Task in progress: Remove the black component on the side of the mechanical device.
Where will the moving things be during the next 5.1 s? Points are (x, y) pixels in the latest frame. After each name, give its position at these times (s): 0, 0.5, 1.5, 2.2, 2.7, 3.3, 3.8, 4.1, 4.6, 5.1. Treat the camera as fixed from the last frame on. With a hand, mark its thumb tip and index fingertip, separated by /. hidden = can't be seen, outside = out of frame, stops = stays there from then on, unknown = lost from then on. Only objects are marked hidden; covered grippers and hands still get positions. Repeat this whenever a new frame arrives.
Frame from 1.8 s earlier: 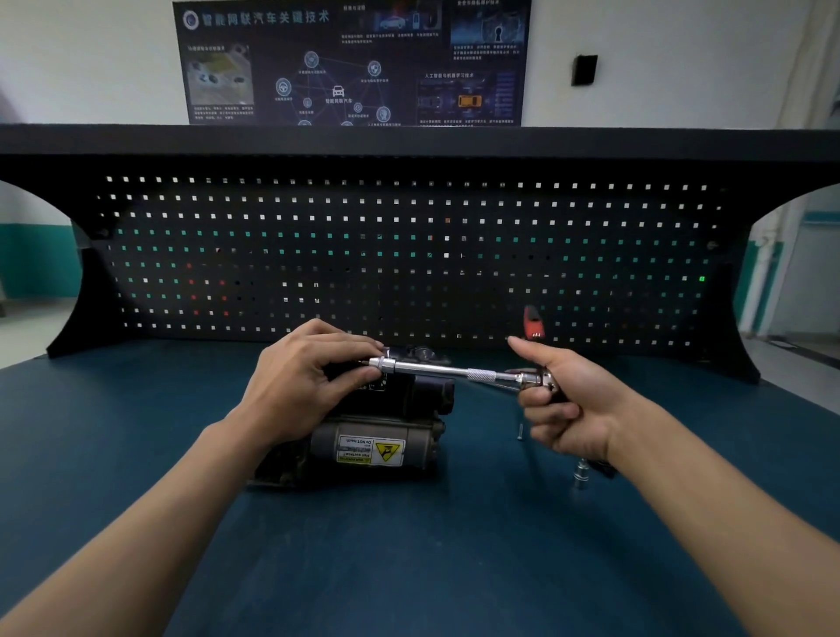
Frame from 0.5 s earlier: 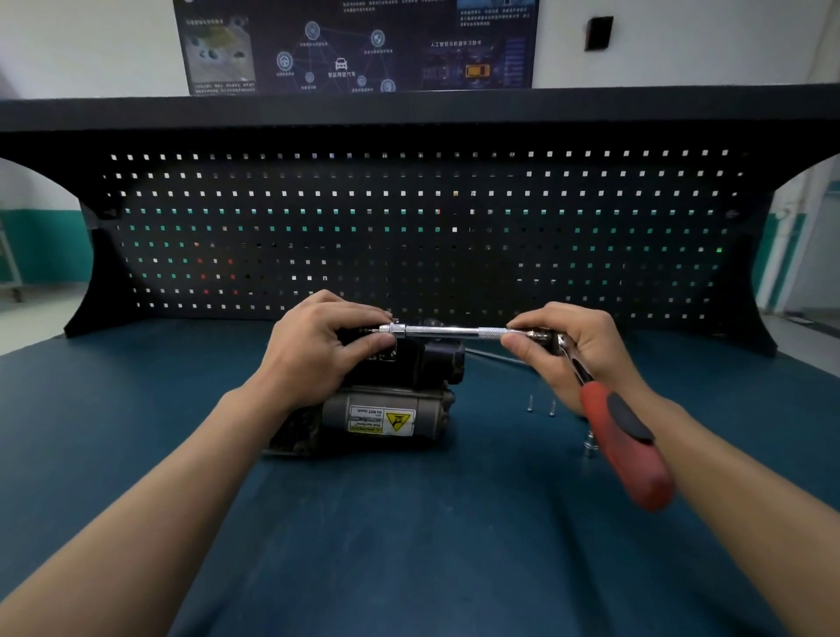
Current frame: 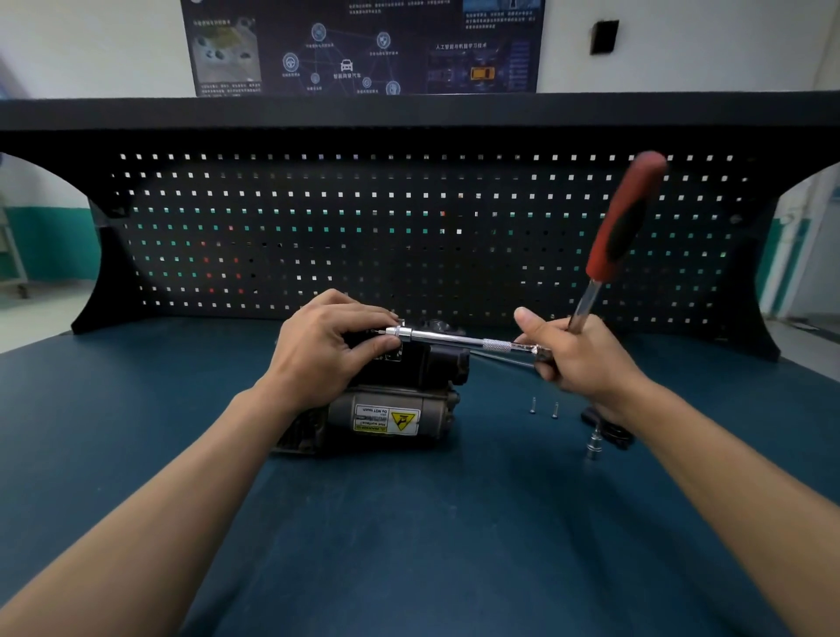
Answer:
red-handled ratchet wrench with extension: (556, 352) (559, 356) (559, 350) (557, 360) (554, 375) (554, 351) (563, 354) (561, 359) (565, 339) (555, 341)
right hand: (516, 305)/(520, 359) (525, 305)/(516, 354) (540, 310)/(550, 342) (543, 325)/(542, 356) (548, 350)/(526, 354) (548, 374)/(532, 344) (562, 323)/(546, 329) (553, 328)/(552, 356) (560, 344)/(547, 312) (554, 355)/(539, 325)

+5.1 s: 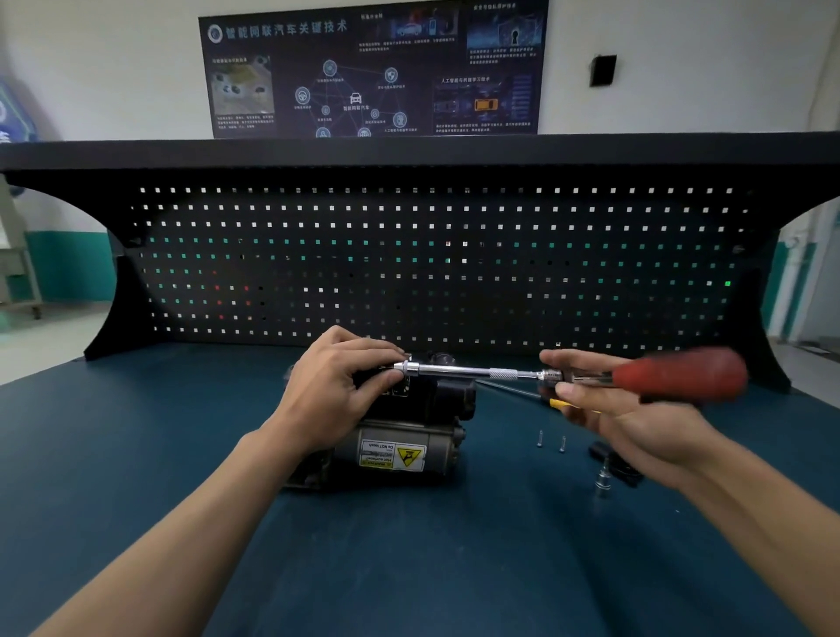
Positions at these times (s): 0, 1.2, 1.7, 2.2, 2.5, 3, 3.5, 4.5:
red-handled ratchet wrench with extension: (560, 378) (572, 382) (572, 383) (570, 396) (567, 389) (567, 386) (573, 380) (572, 400)
right hand: (559, 392)/(544, 362) (562, 385)/(549, 356) (556, 413)/(551, 385) (566, 362)/(544, 378) (565, 365)/(542, 387) (566, 367)/(544, 384) (564, 384)/(548, 353) (554, 386)/(538, 375)

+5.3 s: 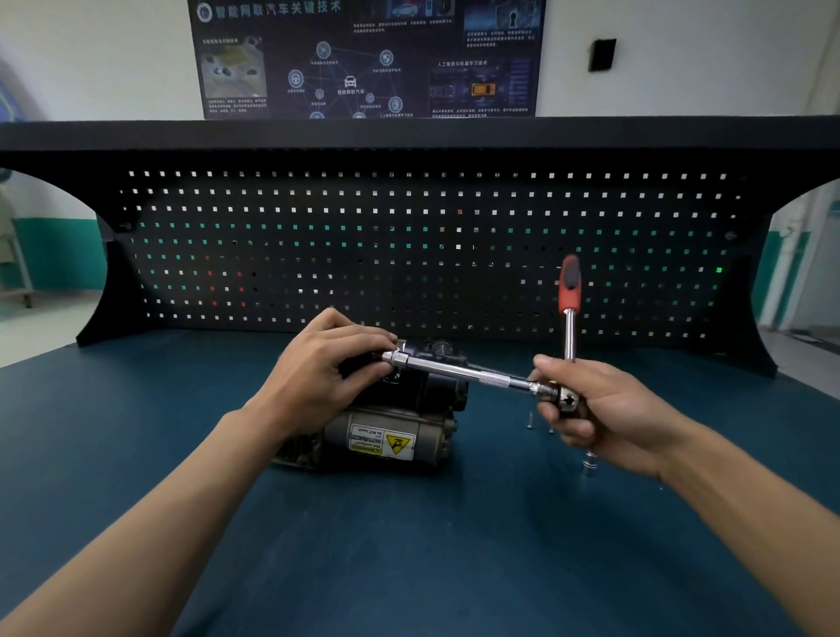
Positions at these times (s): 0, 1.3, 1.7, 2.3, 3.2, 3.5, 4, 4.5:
red-handled ratchet wrench with extension: (564, 397) (565, 392) (562, 404) (564, 404) (561, 419) (560, 418) (562, 408) (566, 413)
left hand: (389, 361)/(394, 344) (402, 357)/(404, 345) (403, 363)/(405, 346) (413, 365)/(405, 343) (402, 366)/(401, 347) stops
right hand: (533, 361)/(533, 385) (526, 352)/(521, 384) (517, 379)/(531, 392) (516, 397)/(498, 369) (522, 371)/(490, 414) (518, 391)/(491, 423) (516, 384)/(529, 415) (508, 405)/(504, 384)

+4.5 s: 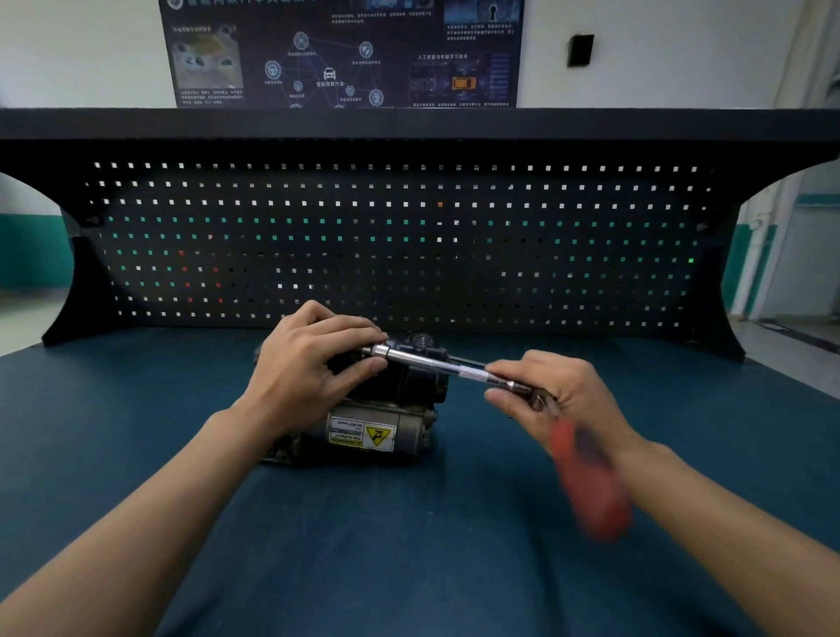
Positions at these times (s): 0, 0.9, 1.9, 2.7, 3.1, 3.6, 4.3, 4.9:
red-handled ratchet wrench with extension: (543, 399) (543, 382) (546, 375) (544, 380) (542, 380) (546, 383) (546, 368) (544, 380)
right hand: (487, 394)/(483, 373) (510, 331)/(480, 388) (498, 375)/(488, 350) (512, 328)/(513, 381) (490, 365)/(500, 383) (498, 380)/(492, 351) (519, 324)/(499, 376) (487, 381)/(494, 387)

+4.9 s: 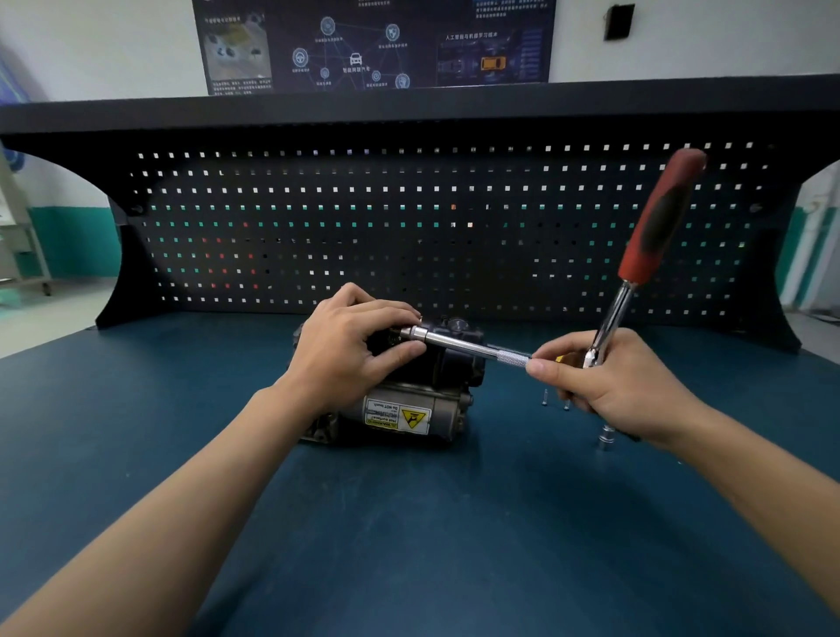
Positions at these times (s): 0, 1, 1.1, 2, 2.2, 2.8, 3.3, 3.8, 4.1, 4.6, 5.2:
right hand: (526, 366)/(533, 372) (553, 314)/(531, 371) (553, 315)/(547, 370) (543, 350)/(561, 383) (541, 358)/(528, 353) (551, 315)/(532, 362) (548, 321)/(574, 363) (530, 366)/(529, 362) (536, 367)/(527, 331) (544, 321)/(527, 363) (548, 343)/(541, 370)

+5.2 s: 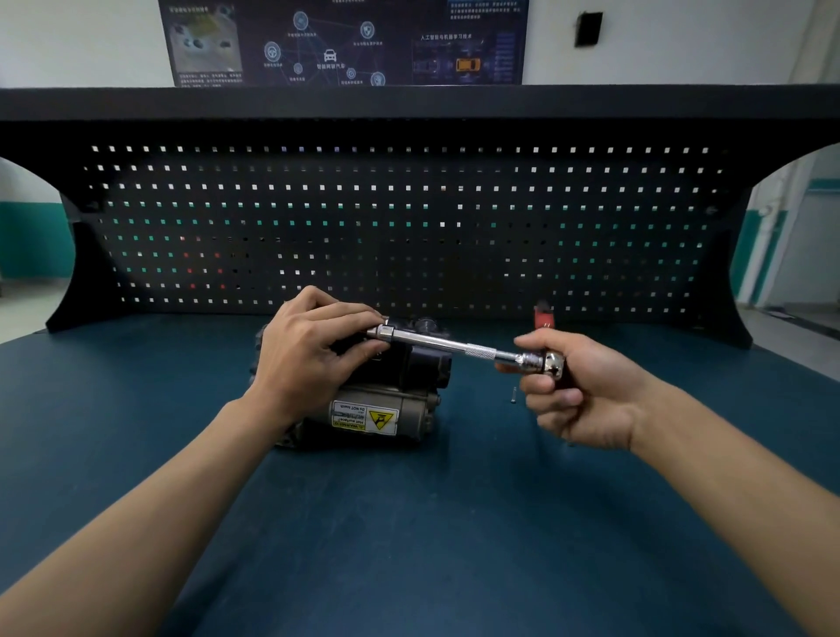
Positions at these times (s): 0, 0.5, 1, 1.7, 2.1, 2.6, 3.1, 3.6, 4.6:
red-handled ratchet wrench with extension: (551, 365) (554, 361) (550, 375) (531, 471) (521, 488) (524, 471) stops
long silver bolt: hidden hidden hidden hidden hidden hidden (379, 332) (377, 334) (493, 397)
left hand: (383, 338)/(380, 320) (384, 347)/(380, 319) (350, 336)/(357, 319) (360, 333)/(369, 320) (363, 330)/(373, 319) (385, 324)/(391, 314) (369, 359)/(392, 270) (360, 358)/(381, 286) (363, 370)/(381, 308)
right hand: (512, 342)/(505, 369) (499, 352)/(501, 363) (502, 367)/(494, 355) (486, 465)/(476, 468) (467, 490)/(464, 486) (540, 481)/(486, 457) (408, 312)/(404, 308) (382, 335)/(382, 325) (486, 386)/(484, 381)

